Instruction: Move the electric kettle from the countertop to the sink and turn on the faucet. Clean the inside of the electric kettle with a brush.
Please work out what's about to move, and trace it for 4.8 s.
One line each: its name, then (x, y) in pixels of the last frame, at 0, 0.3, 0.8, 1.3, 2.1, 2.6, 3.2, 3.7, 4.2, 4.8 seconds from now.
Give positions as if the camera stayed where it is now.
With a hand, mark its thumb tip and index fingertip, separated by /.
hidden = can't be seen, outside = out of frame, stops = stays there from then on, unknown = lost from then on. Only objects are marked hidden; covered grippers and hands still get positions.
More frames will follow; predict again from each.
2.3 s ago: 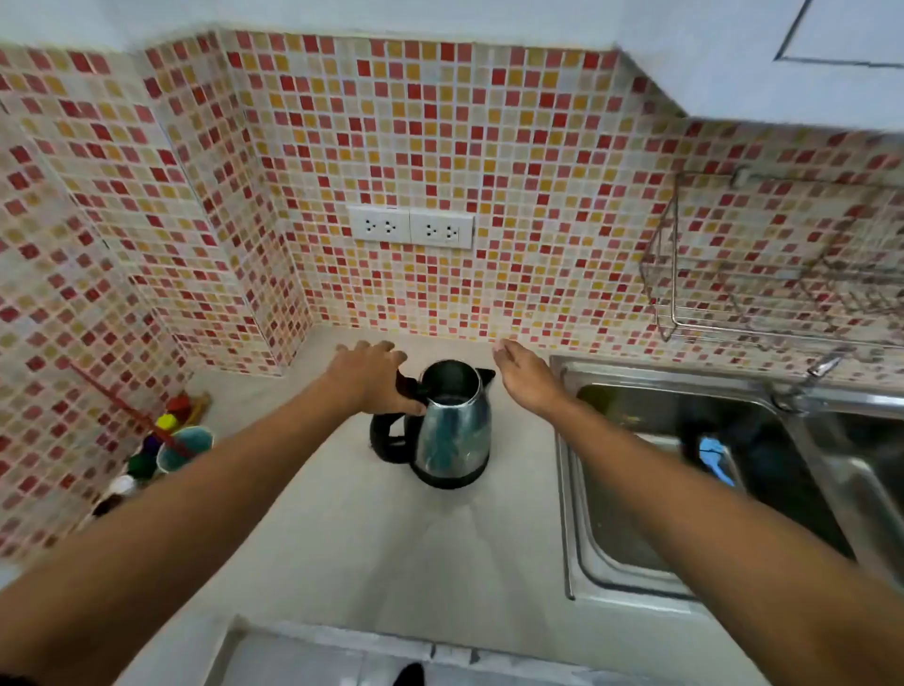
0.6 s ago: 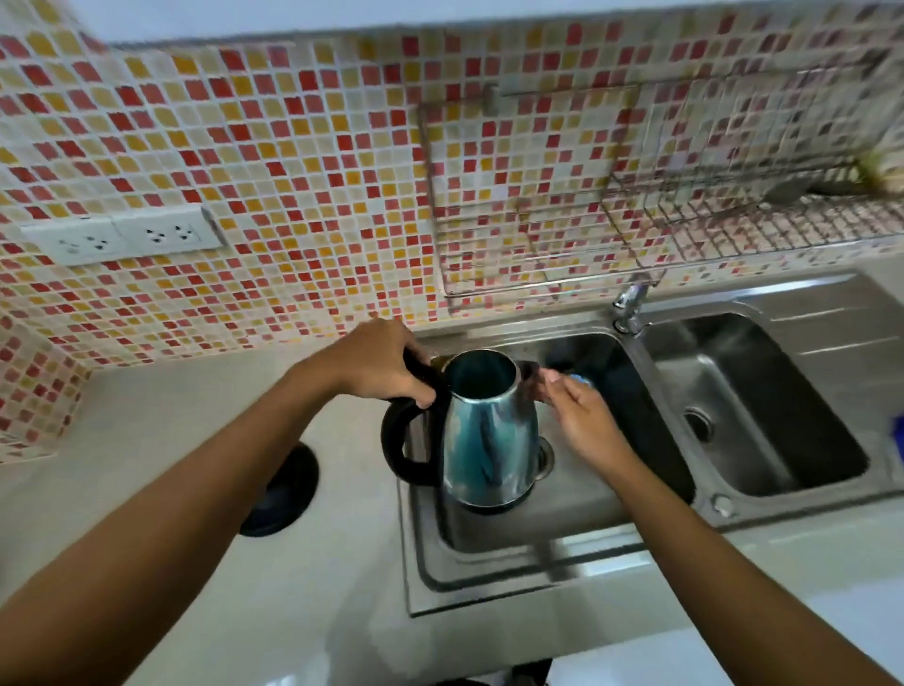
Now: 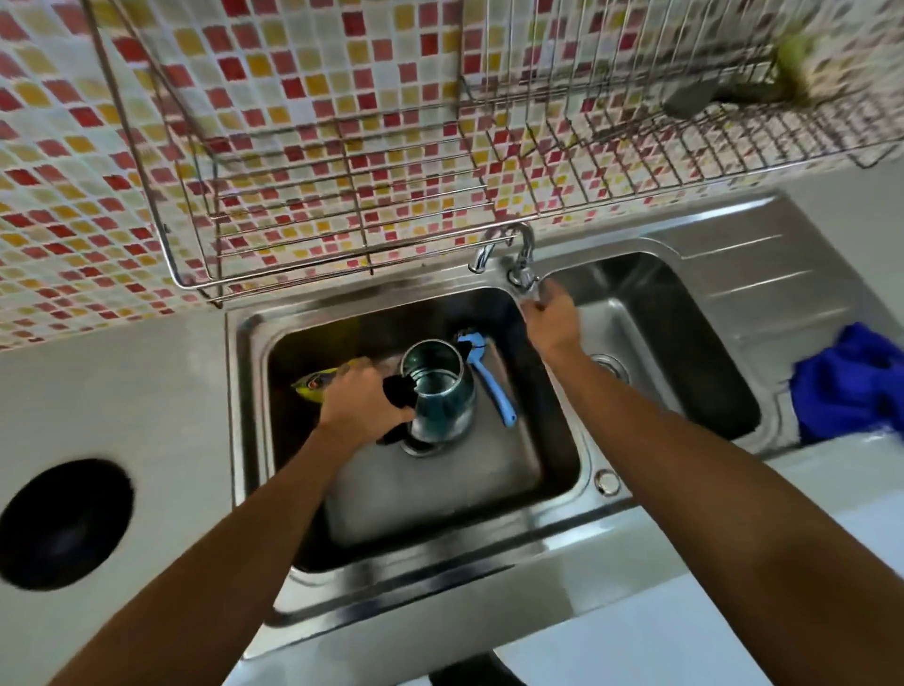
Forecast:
stainless steel electric kettle: (435, 395) (446, 393) (450, 376) (449, 376) (449, 376) (467, 373) stops
blue dish brush: (489, 378) (489, 378) (489, 378) (489, 378) (515, 336) (504, 354) hidden hidden hidden (480, 350)
left hand: (419, 411)/(398, 390) (423, 412)/(408, 394) (430, 401)/(412, 385) (430, 399)/(410, 382) (436, 409)/(403, 363) (453, 409)/(424, 367) (449, 404)/(431, 368) stops
right hand: (523, 298)/(531, 294) (538, 282)/(529, 282) (518, 286)/(517, 275) (492, 419)/(487, 414) (538, 357)/(535, 346) (532, 353)/(525, 337) (475, 353)/(469, 346) (481, 358)/(474, 351) (476, 354)/(471, 348) (504, 342)/(495, 345)

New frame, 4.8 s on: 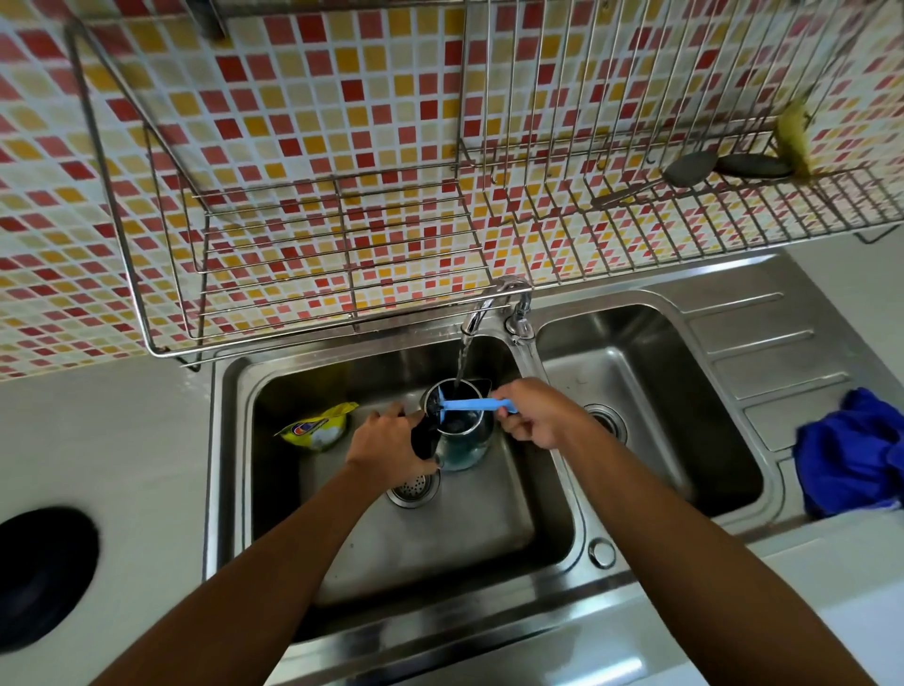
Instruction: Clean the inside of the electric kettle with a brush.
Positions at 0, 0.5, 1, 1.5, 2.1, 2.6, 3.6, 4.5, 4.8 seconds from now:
blue dish brush: (473, 405) (460, 405) (453, 397) (458, 398) (461, 399) (444, 409) hidden (461, 422) (463, 397)
right hand: (497, 400)/(488, 402) (480, 406)/(473, 403) (452, 414)/(452, 400) (460, 423)/(463, 411) (449, 423)/(452, 407) (459, 437)/(447, 440) (458, 415)/(456, 408) (468, 415)/(468, 424) (487, 387)/(483, 389)

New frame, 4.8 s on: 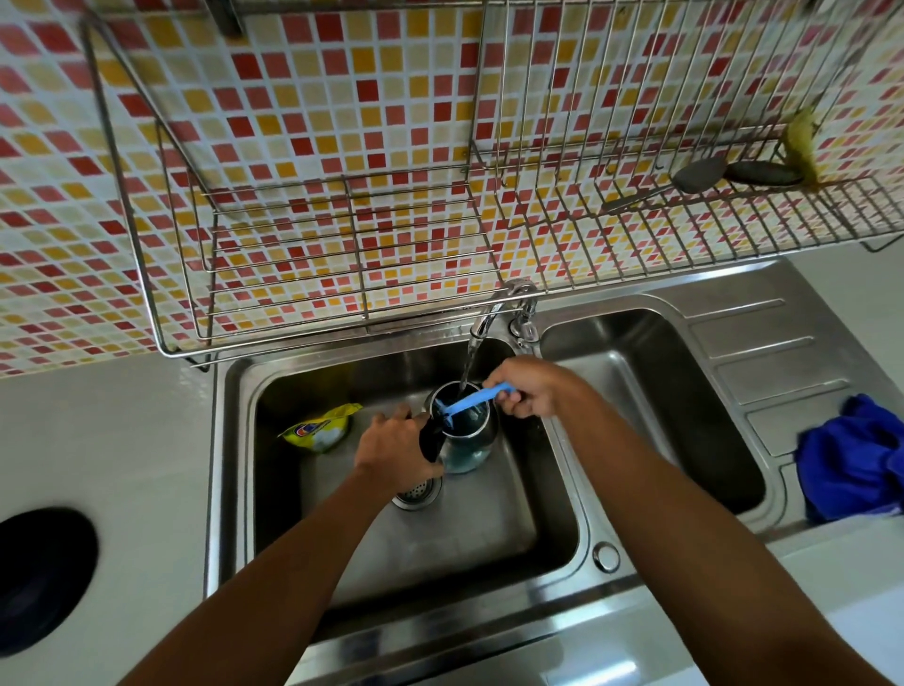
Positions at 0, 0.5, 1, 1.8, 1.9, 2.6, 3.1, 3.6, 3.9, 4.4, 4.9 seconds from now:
blue dish brush: (473, 400) (468, 409) (478, 405) (458, 423) (457, 425) (462, 421) (465, 417) (465, 417) (453, 438) hidden hidden
right hand: (493, 389)/(489, 392) (476, 412)/(473, 409) (461, 409)/(465, 401) (462, 449)/(451, 449) (471, 453)/(456, 454) (469, 424)/(470, 416) (498, 349)/(509, 382) (527, 334)/(525, 373) (443, 431)/(468, 431) (475, 413)/(474, 407) (467, 418)/(465, 407)

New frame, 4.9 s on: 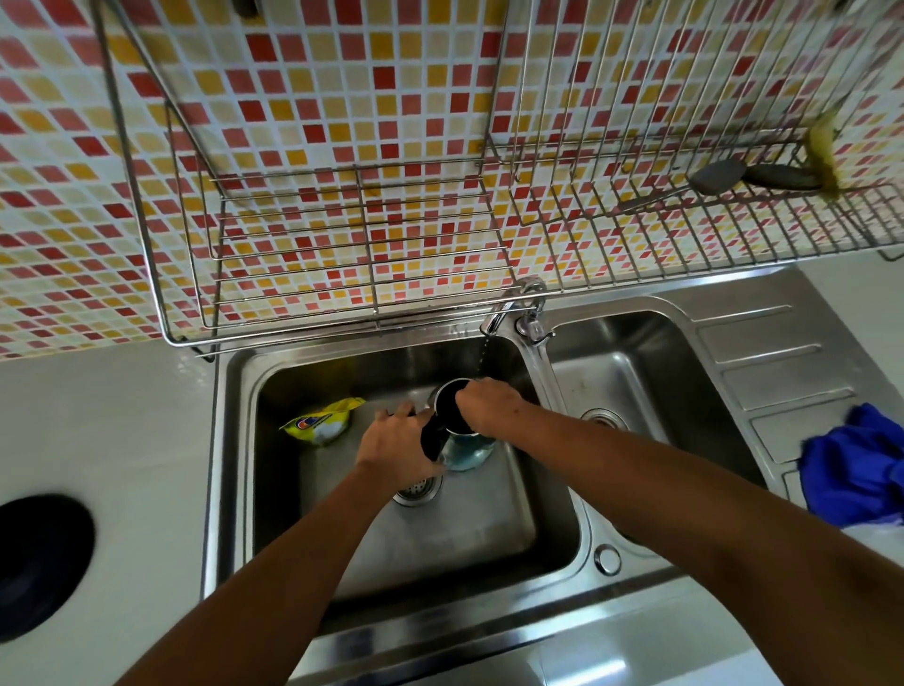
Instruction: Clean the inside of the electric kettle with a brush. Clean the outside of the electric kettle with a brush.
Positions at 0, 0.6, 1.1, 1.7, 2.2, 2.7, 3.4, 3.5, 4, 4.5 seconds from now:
stainless steel electric kettle: (460, 430) (460, 430) (459, 429) (451, 440) (433, 436) (428, 437) (431, 433) (432, 434) (433, 424) (435, 423)
blue dish brush: hidden hidden (474, 412) (525, 450) (510, 443) (507, 439) (508, 441) (516, 450) (502, 451) (476, 454)
left hand: (445, 464)/(436, 416) (443, 461)/(433, 415) (445, 462)/(432, 416) (431, 467)/(420, 443) (392, 467)/(382, 433) (371, 469)/(373, 434) (379, 453)/(379, 425) (381, 452)/(380, 426) (393, 437)/(392, 424) (397, 434)/(392, 424)
right hand: (472, 416)/(469, 405) (465, 421)/(470, 412) (480, 419)/(469, 417) (517, 467)/(515, 453) (506, 460)/(507, 445) (500, 450)/(502, 436) (486, 456)/(486, 442) (493, 458)/(493, 447) (474, 467)/(480, 444) (449, 479)/(458, 451)

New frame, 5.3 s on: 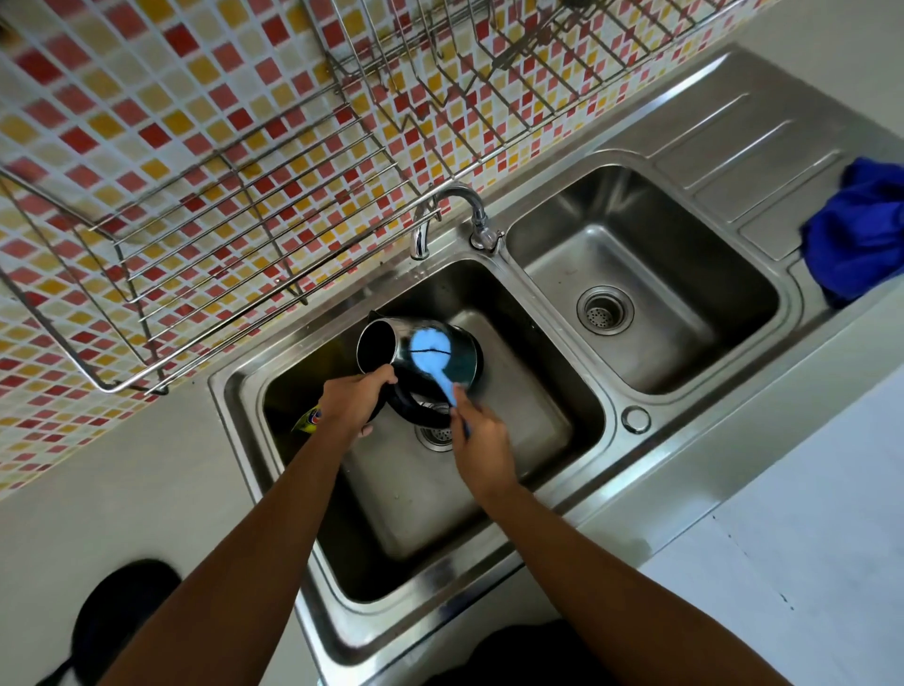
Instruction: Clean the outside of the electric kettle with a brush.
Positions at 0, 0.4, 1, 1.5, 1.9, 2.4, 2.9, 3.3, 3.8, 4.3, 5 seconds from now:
blue dish brush: (441, 376) (470, 383) (440, 379) (476, 389) (476, 392) (483, 390) (437, 386) (442, 371) (482, 387) (469, 391) (474, 371)
left hand: (394, 374)/(389, 386) (399, 369)/(388, 386) (403, 364)/(383, 382) (406, 367)/(390, 384) (406, 366)/(389, 384) (409, 366)/(397, 385) (403, 375)/(394, 396) (408, 371)/(397, 391) (418, 372)/(407, 392) (409, 381)/(402, 401) (407, 394)/(409, 396)
right hand: (450, 415)/(452, 384) (469, 418)/(476, 389) (461, 424)/(466, 393) (478, 425)/(486, 396) (478, 425)/(483, 402) (483, 418)/(486, 401) (452, 425)/(454, 396) (457, 416)/(458, 383) (484, 423)/(488, 394) (474, 425)/(476, 405) (476, 402)/(475, 384)

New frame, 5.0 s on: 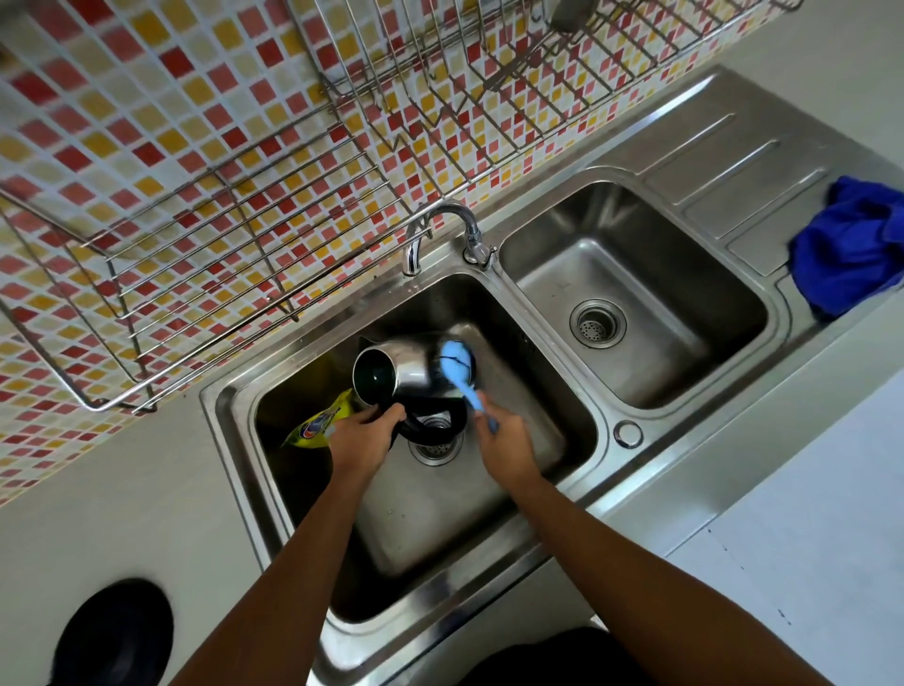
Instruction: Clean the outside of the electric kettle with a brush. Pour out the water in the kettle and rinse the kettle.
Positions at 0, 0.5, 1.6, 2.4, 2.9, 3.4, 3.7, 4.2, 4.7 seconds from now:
stainless steel electric kettle: (412, 379) (418, 379) (432, 386) (442, 404) (439, 408) (425, 416) (423, 416) (394, 464) (348, 515)
blue dish brush: (466, 386) (453, 393) (476, 370) (497, 373) (506, 401) (491, 445) stops
left hand: (399, 409)/(402, 411) (405, 407)/(390, 400) (423, 430)/(404, 400) (422, 463)/(405, 414) (426, 455)/(400, 407) (362, 494)/(356, 469) (407, 467)/(386, 451) (378, 441)/(367, 438) (358, 434)/(342, 438)
right hand: (469, 417)/(468, 398) (472, 421)/(471, 400) (487, 400)/(488, 381) (515, 396)/(511, 383) (522, 426)/(523, 399) (404, 474)/(387, 417) (401, 424)/(397, 398) (417, 385)/(401, 372) (403, 393)/(395, 375)

